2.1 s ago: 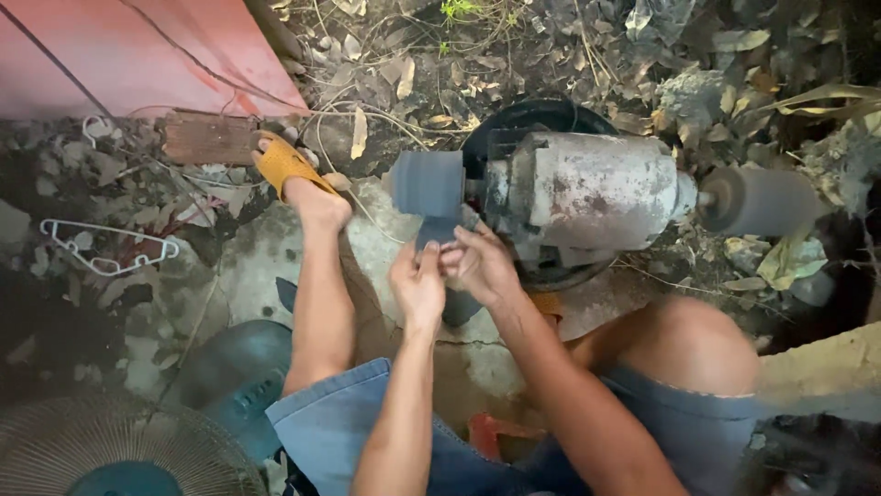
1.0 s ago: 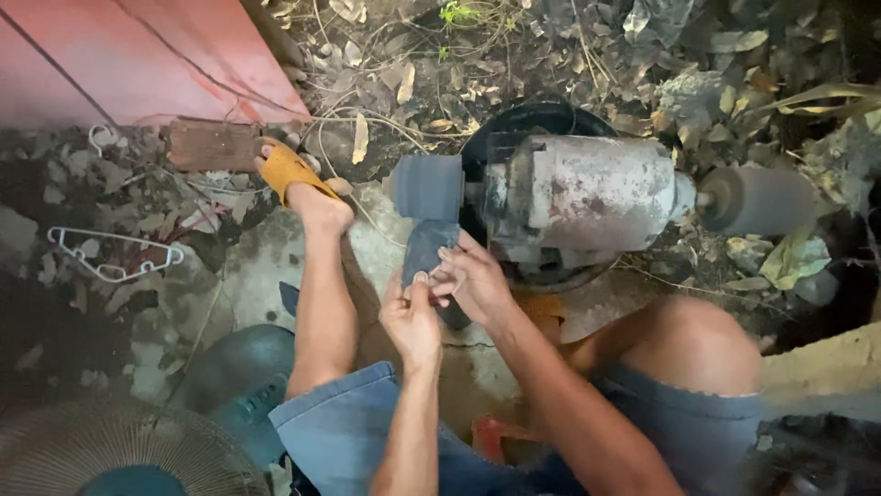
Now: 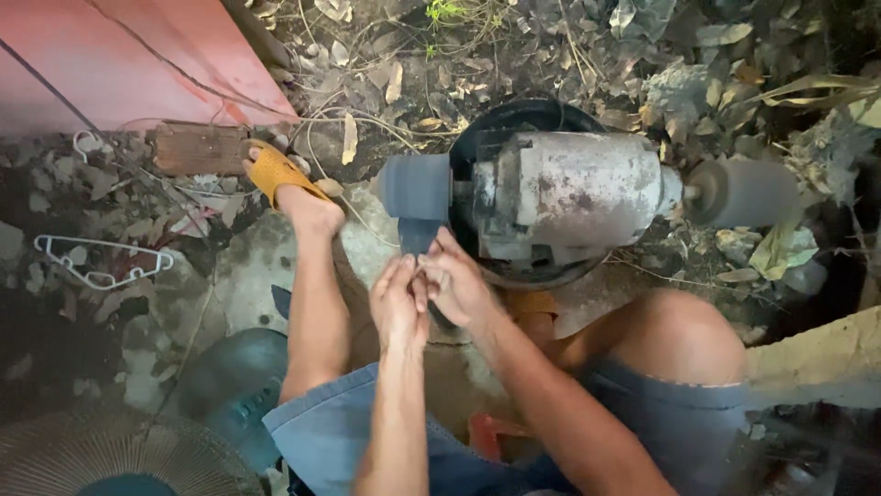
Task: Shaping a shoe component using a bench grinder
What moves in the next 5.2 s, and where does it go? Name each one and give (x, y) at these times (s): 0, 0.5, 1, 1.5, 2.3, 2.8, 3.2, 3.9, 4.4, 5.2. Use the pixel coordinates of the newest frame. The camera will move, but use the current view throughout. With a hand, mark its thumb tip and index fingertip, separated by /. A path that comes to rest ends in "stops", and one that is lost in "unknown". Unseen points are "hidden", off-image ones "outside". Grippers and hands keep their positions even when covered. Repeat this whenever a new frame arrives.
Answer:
dark gray rubber sole piece: (418, 238) (421, 242) (419, 247) (424, 246) (417, 240) (416, 242) (406, 308) (437, 255) (440, 234) (436, 244)
left hand: (411, 259)/(415, 265) (412, 271)/(418, 274) (410, 274)/(415, 271) (416, 263)/(421, 261) (410, 275)/(410, 261) (407, 285)/(400, 270) (392, 335)/(399, 332) (431, 250)/(432, 249) (439, 231)/(442, 234) (431, 235)/(435, 235)
right hand: (417, 259)/(436, 253) (422, 258)/(428, 235) (421, 268)/(428, 228) (421, 260)/(425, 224) (424, 249)/(432, 230) (420, 252)/(424, 233) (421, 287)/(406, 261) (440, 243)/(441, 234) (449, 237)/(446, 230) (439, 240)/(441, 230)

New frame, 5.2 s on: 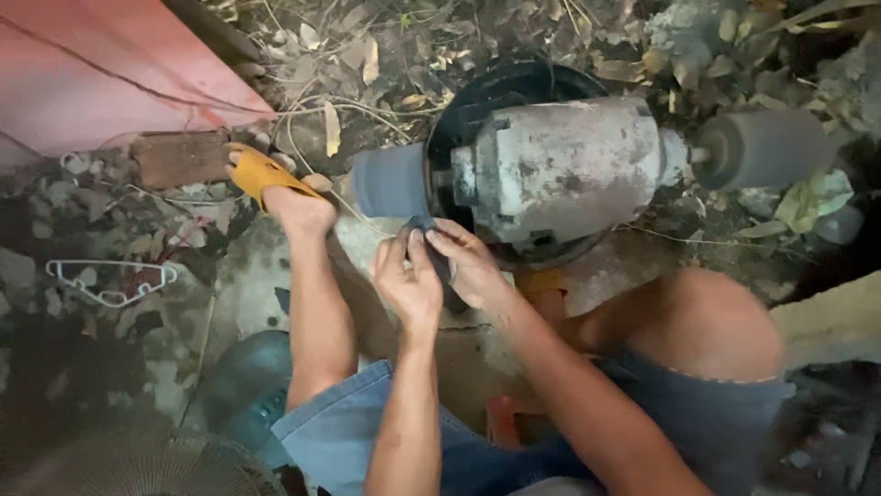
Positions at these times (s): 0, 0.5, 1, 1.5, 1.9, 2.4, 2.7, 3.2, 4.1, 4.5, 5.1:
dark gray rubber sole piece: (424, 237) (430, 236) (415, 246) (428, 230) (432, 233) (434, 230) (423, 234) (405, 243) (431, 228) (415, 238) (397, 247)
left hand: (415, 231)/(419, 230) (418, 229)/(420, 235) (408, 259)/(405, 255) (421, 224)/(428, 232) (420, 240)/(420, 233) (421, 237)/(423, 236) (415, 250)/(415, 242) (398, 267)/(394, 254) (420, 236)/(423, 236) (407, 256)/(409, 248) (389, 275)/(388, 266)
right hand: (429, 231)/(430, 219) (431, 235)/(430, 224) (433, 253)/(432, 244) (447, 232)/(452, 238) (442, 227)/(449, 229) (447, 221)/(454, 225) (436, 222)/(443, 221) (417, 227)/(428, 224) (445, 219)/(452, 221) (429, 223)/(439, 220) (410, 232)/(415, 227)

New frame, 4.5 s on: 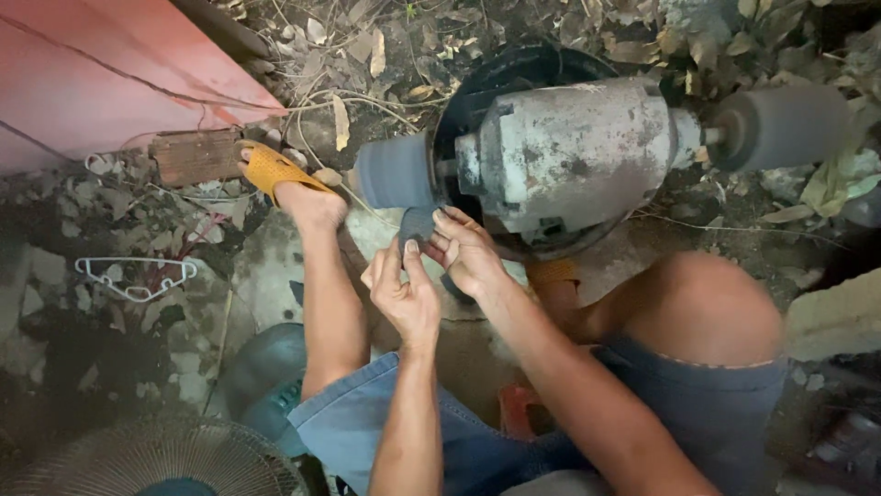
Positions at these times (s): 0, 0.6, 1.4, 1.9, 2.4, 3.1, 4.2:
dark gray rubber sole piece: (417, 227) (399, 237) (388, 283) (436, 228) (447, 216) (427, 222) (446, 215)
left hand: (409, 245)/(411, 237) (392, 264)/(390, 255) (397, 287)/(395, 282) (420, 233)/(425, 243) (425, 211)/(429, 227) (412, 225)/(418, 225) (423, 214)/(429, 230)
right hand: (432, 212)/(442, 210) (412, 222)/(417, 217) (389, 275)/(378, 264) (453, 216)/(456, 212) (460, 204)/(463, 207) (443, 206)/(443, 206) (459, 202)/(462, 206)

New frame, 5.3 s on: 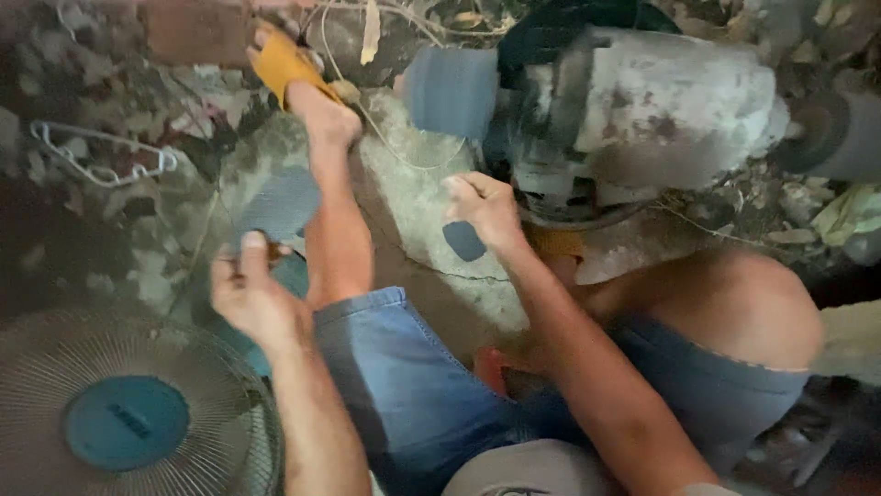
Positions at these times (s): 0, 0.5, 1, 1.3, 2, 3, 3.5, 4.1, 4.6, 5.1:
dark gray rubber sole piece: (277, 208) (292, 227) stops
dark gray rubber sole piece: (464, 240) (450, 239) (452, 241) (419, 234) (453, 165) (444, 202) (455, 161) (459, 149) (477, 155) (462, 158)
left hand: (263, 237)/(265, 243) (303, 284)/(297, 275) (269, 254)/(282, 272) (427, 291)/(381, 247) (441, 180)/(438, 181) (432, 215)/(441, 250) (448, 173)/(451, 187) (445, 157)/(451, 163) (467, 173)/(475, 199) (449, 178)/(460, 199)
right hand: (452, 185)/(450, 182) (461, 250)/(453, 221) (454, 247)/(457, 233) (421, 242)/(418, 223) (456, 174)/(474, 145) (452, 216)/(449, 153) (464, 169)/(463, 144) (456, 169)/(464, 142) (476, 177)/(479, 159) (460, 182)/(463, 146)

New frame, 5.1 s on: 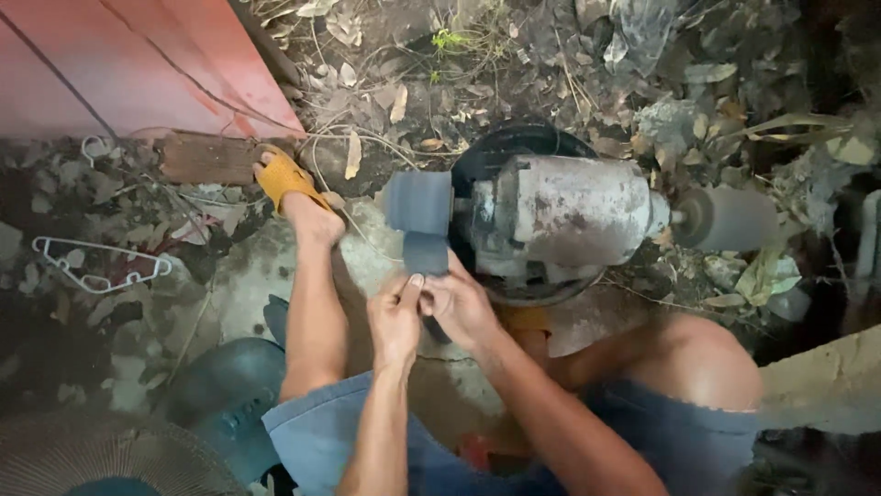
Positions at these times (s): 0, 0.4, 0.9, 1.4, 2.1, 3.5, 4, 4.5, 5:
dark gray rubber sole piece: (425, 255) (424, 257) (425, 288) (415, 286) (422, 258) (415, 246) (419, 256) (423, 260) (397, 297)
left hand: (417, 271)/(427, 288) (418, 278)/(425, 294) (417, 313)/(426, 335) (399, 297)/(395, 300) (408, 274)/(415, 279) (411, 255)/(415, 263) (409, 277)/(409, 284) (410, 282)/(417, 294) (384, 299)/(398, 306)
right hand: (425, 274)/(425, 246) (427, 272)/(431, 242) (423, 306)/(422, 273) (440, 288)/(446, 269) (421, 264)/(428, 250) (413, 272)/(416, 249) (422, 263)/(422, 237) (427, 271)/(433, 248) (408, 328)/(402, 288)

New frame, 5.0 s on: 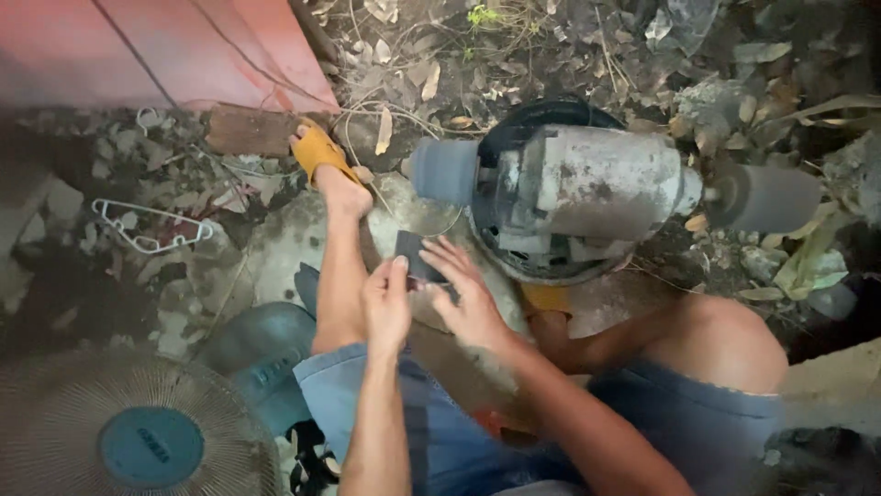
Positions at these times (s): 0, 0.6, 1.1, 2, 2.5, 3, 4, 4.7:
dark gray rubber sole piece: (418, 258) (454, 231) (456, 223) (452, 219) (456, 220) (451, 244) (460, 223) (442, 227)
left hand: (406, 259)/(419, 267) (450, 230)/(450, 236) (455, 212)/(456, 224) (450, 221)/(451, 221) (454, 215)/(455, 227) (443, 234)/(447, 247) (453, 219)/(459, 223) (435, 237)/(440, 240)
right hand: (427, 287)/(423, 247) (461, 229)/(460, 224) (464, 220)/(462, 216) (455, 230)/(454, 220) (458, 235)/(458, 218) (458, 234)/(462, 215) (471, 221)/(472, 221) (453, 221)/(454, 219)

